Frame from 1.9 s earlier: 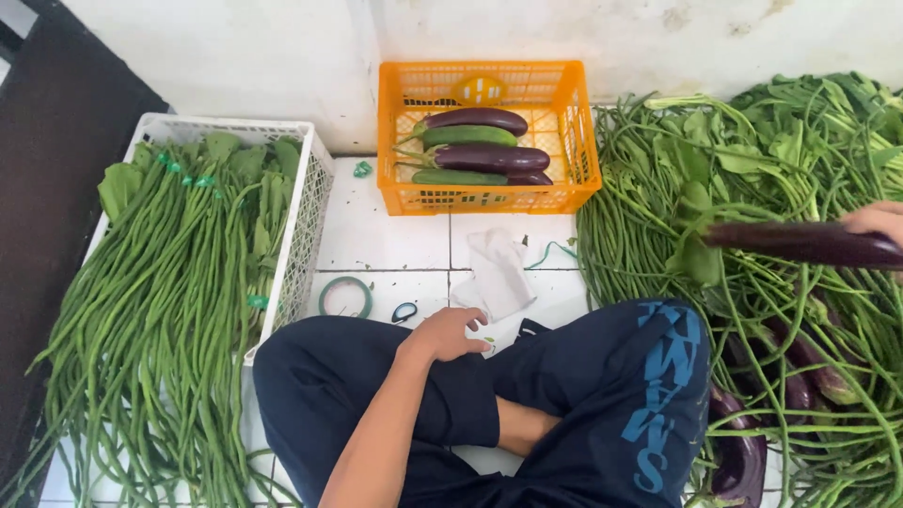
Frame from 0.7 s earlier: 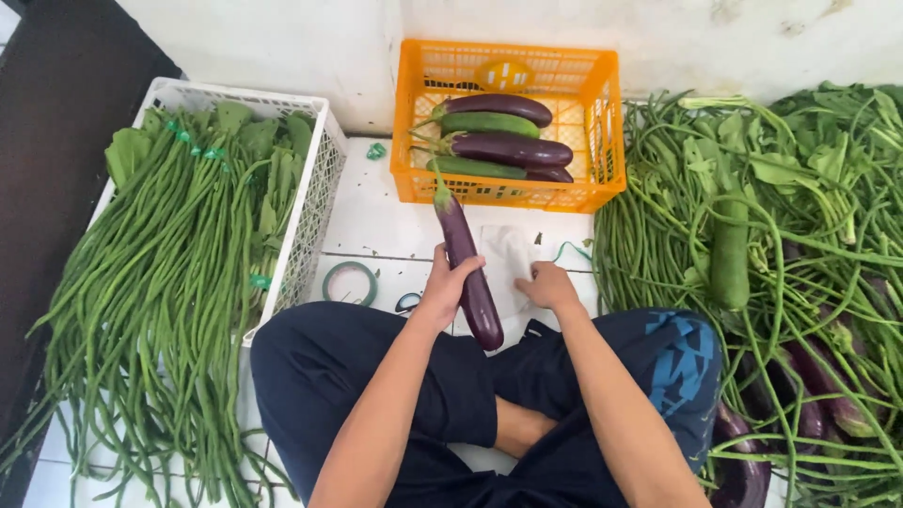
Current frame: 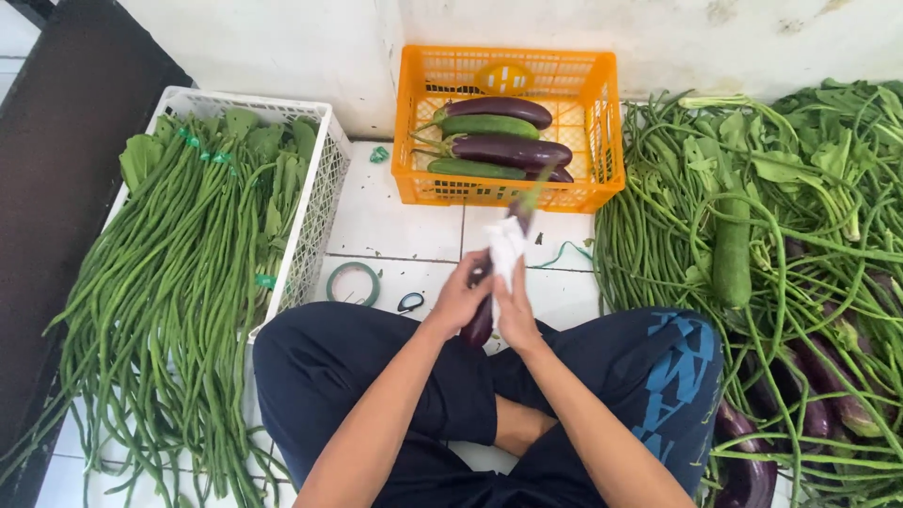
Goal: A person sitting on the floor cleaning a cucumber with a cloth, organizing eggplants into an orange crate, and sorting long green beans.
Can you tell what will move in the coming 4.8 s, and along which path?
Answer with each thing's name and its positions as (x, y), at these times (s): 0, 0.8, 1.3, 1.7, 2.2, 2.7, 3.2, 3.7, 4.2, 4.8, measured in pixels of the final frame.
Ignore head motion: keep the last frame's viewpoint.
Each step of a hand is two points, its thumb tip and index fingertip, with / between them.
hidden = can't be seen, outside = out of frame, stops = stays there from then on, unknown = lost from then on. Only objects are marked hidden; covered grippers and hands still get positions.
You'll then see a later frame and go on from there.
long purple eggplant: (498, 271) (508, 242) (514, 257) (513, 248) (498, 234) (501, 257) (503, 275) (490, 259) (483, 263) (490, 267)
white cloth: (505, 248) (487, 254) (535, 227) (525, 233) (470, 275) (500, 254) (559, 212) (468, 281) (469, 284) (480, 277)
left hand: (497, 270)/(491, 250) (473, 258)/(477, 261) (477, 253)/(499, 255) (466, 247)/(494, 255) (457, 245)/(476, 245) (488, 277)/(497, 264) (489, 257)/(507, 274) (478, 272)/(491, 278) (467, 255)/(473, 264) (485, 269)/(486, 263)
right hand: (496, 266)/(516, 244) (483, 283)/(487, 245) (530, 250)/(538, 215) (523, 255)/(538, 225) (483, 299)/(479, 265) (503, 273)/(515, 244) (548, 237)/(571, 208) (486, 302)/(482, 284) (482, 305)/(483, 292) (490, 292)/(495, 284)

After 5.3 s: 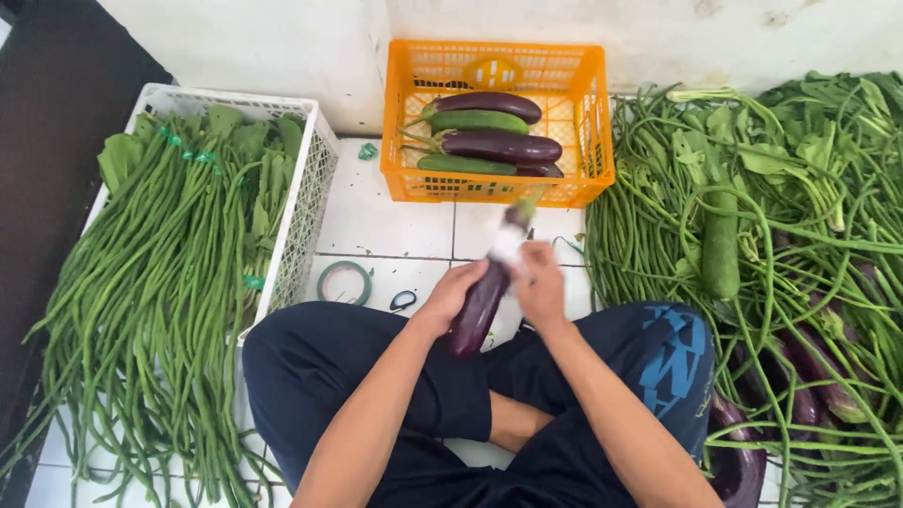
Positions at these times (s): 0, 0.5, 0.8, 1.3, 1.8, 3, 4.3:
long purple eggplant: (490, 282) (487, 273) (448, 245) (456, 247) (444, 241) (446, 253) (442, 250)
white cloth: (508, 246) (517, 237) (473, 267) (535, 236) (524, 252) (504, 319) (473, 327)
left hand: (484, 265)/(488, 265) (481, 250)/(489, 251) (457, 245)/(448, 237) (457, 247)/(439, 231) (465, 248)/(444, 227) (451, 241)/(423, 231) (417, 234)/(430, 219)
right hand: (508, 263)/(515, 259) (517, 252)/(522, 254) (481, 286)/(484, 279) (542, 240)/(532, 246) (539, 244)/(529, 255) (503, 285)/(499, 296) (483, 285)/(472, 293)

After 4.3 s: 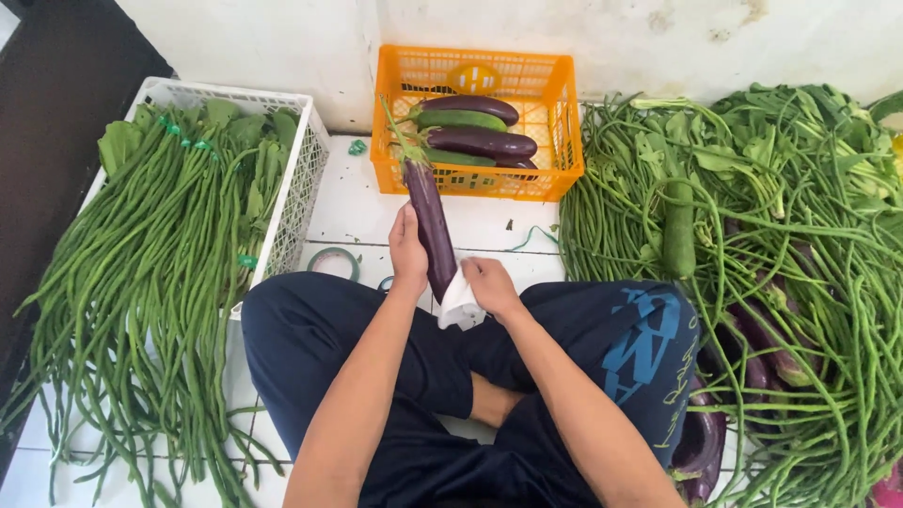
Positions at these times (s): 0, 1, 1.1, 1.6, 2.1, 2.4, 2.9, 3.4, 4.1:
long purple eggplant: (430, 226) (436, 228) (444, 229) (450, 238) (463, 242) (457, 240) (463, 250) (465, 269) (464, 263)
white cloth: (459, 301) (499, 247) (503, 247) (514, 295) (484, 259) (469, 255) (483, 215) (501, 224) (501, 227)
left hand: (408, 209)/(419, 198) (427, 212)/(405, 205) (442, 218)/(425, 206) (457, 231)/(441, 215) (458, 235)/(439, 217) (460, 233)/(449, 223) (454, 234)/(462, 234) (466, 246)/(468, 250) (461, 239)/(460, 246)
right hand: (468, 260)/(458, 270) (522, 227)/(509, 223) (525, 221)/(507, 225) (498, 241)/(506, 275) (495, 233)/(497, 228) (473, 234)/(486, 227) (488, 240)/(485, 240) (507, 239)/(503, 231) (505, 235)/(505, 231)

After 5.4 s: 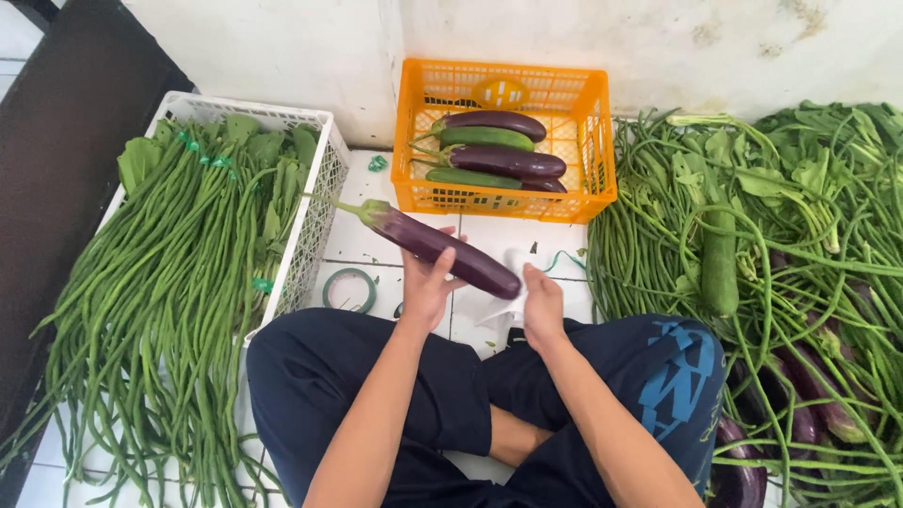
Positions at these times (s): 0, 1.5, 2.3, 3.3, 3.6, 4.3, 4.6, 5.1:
long purple eggplant: (444, 253) (445, 253) (489, 277) (473, 255) (486, 263) (482, 270) (480, 278) (478, 261)
white cloth: (511, 294) (512, 284) (506, 277) (537, 261) (497, 274) (516, 271) (497, 281) (509, 260)
left hand: (453, 248)/(421, 228) (448, 254)/(427, 237) (499, 297)/(503, 278) (479, 269)/(467, 247) (487, 270)/(471, 251) (497, 289)/(489, 249) (496, 293)/(493, 282) (491, 268)/(470, 261)
right hand: (527, 268)/(524, 268) (537, 263)/(527, 260) (512, 264)/(503, 266) (540, 252)/(540, 252) (503, 269)/(509, 264) (516, 257)/(513, 256) (500, 269)/(497, 269) (511, 258)/(511, 258)

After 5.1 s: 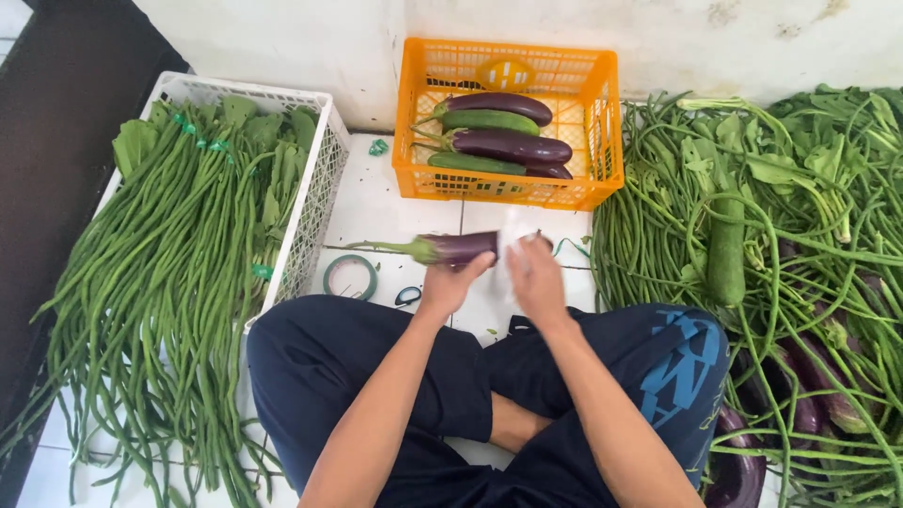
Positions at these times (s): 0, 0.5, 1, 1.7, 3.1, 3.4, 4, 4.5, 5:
long purple eggplant: (480, 248) (469, 232) (468, 230) (481, 238) (506, 87) (509, 87) (502, 86) (505, 88) (508, 95)
white cloth: (511, 247) (560, 240) (512, 282) stops
left hand: (494, 256)/(472, 249) (463, 241)/(454, 233) (456, 240)/(451, 231) (489, 245)/(478, 236) (497, 255)/(499, 239) (497, 259)/(500, 241) (497, 259)/(500, 244) (498, 259)/(500, 244) (494, 265)/(495, 249)
right hand: (514, 246)/(514, 246) (570, 228)/(565, 227) (525, 252)/(521, 250) (503, 260)/(497, 217) (501, 97)/(492, 65) (493, 98)/(492, 67) (479, 83)/(477, 65) (480, 86)/(484, 68) (545, 118)/(541, 100)

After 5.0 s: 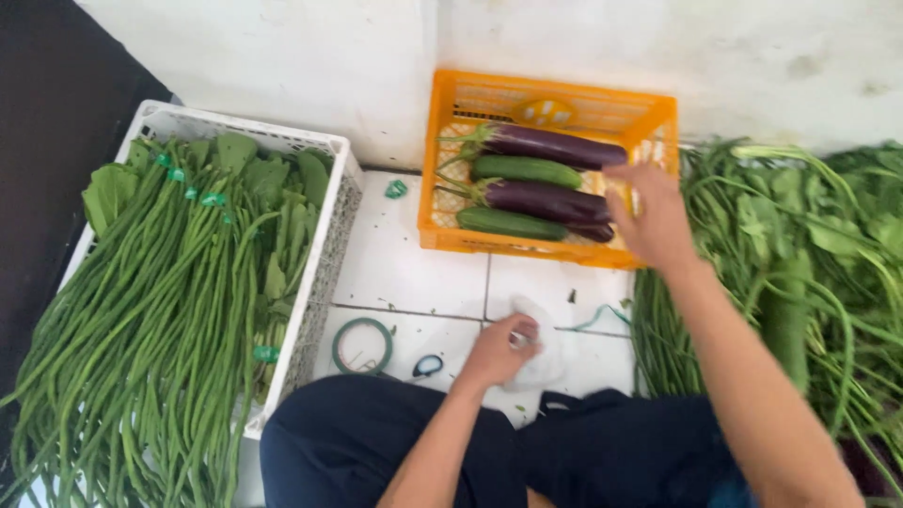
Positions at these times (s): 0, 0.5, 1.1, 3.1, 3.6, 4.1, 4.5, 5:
white cloth: (533, 343) (519, 317) (535, 326) (508, 304) (507, 304) (510, 303) (507, 307) (511, 310)
thick green cucumber: (785, 325) (785, 325) (785, 325) (785, 325) (785, 325) (810, 312) (814, 291) (789, 329)
left hand: (536, 351)/(535, 328) (530, 359)/(528, 346) (532, 374)/(527, 365) (502, 334)/(472, 303) (507, 338)/(482, 303) (517, 350)/(498, 306) (521, 350)/(510, 318) (524, 350)/(510, 320)
right hand: (608, 195)/(605, 175) (546, 346)/(562, 320) (570, 342)/(574, 313) unknown

